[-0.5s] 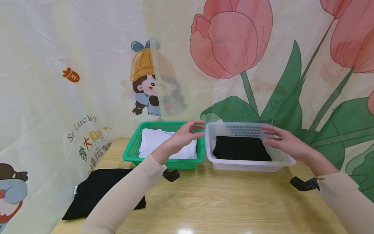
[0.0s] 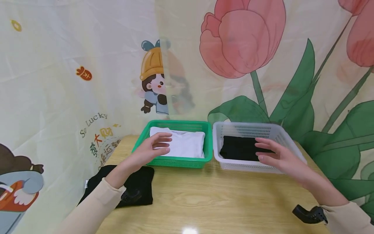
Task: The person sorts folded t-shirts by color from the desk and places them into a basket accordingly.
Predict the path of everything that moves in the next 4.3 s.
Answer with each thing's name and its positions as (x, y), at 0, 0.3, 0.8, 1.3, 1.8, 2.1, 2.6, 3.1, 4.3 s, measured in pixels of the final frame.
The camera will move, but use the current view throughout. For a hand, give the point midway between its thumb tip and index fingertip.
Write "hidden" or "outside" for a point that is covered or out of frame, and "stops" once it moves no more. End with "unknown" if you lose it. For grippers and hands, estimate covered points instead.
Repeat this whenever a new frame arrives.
folded black t-shirt: (122, 187) (122, 187) (122, 187) (122, 187) (122, 187) (119, 187) (130, 186) (131, 187) (145, 190)
left hand: (170, 143) (149, 153) (130, 159) (107, 161) (100, 172) (102, 174) (112, 174) (111, 179) (129, 180)
right hand: (258, 148) (240, 161) (212, 172) (186, 173) (171, 175) (167, 177) (164, 178) (160, 177) (164, 179)

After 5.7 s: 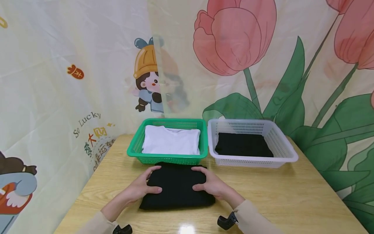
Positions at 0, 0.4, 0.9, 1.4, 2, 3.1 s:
folded black t-shirt: (177, 187) (196, 188) (228, 181) (248, 143) (251, 132) (245, 141)
left hand: (159, 178) (177, 177) (204, 167) (226, 132) (232, 123) (229, 133)
right hand: (191, 179) (210, 180) (244, 171) (266, 135) (267, 124) (260, 134)

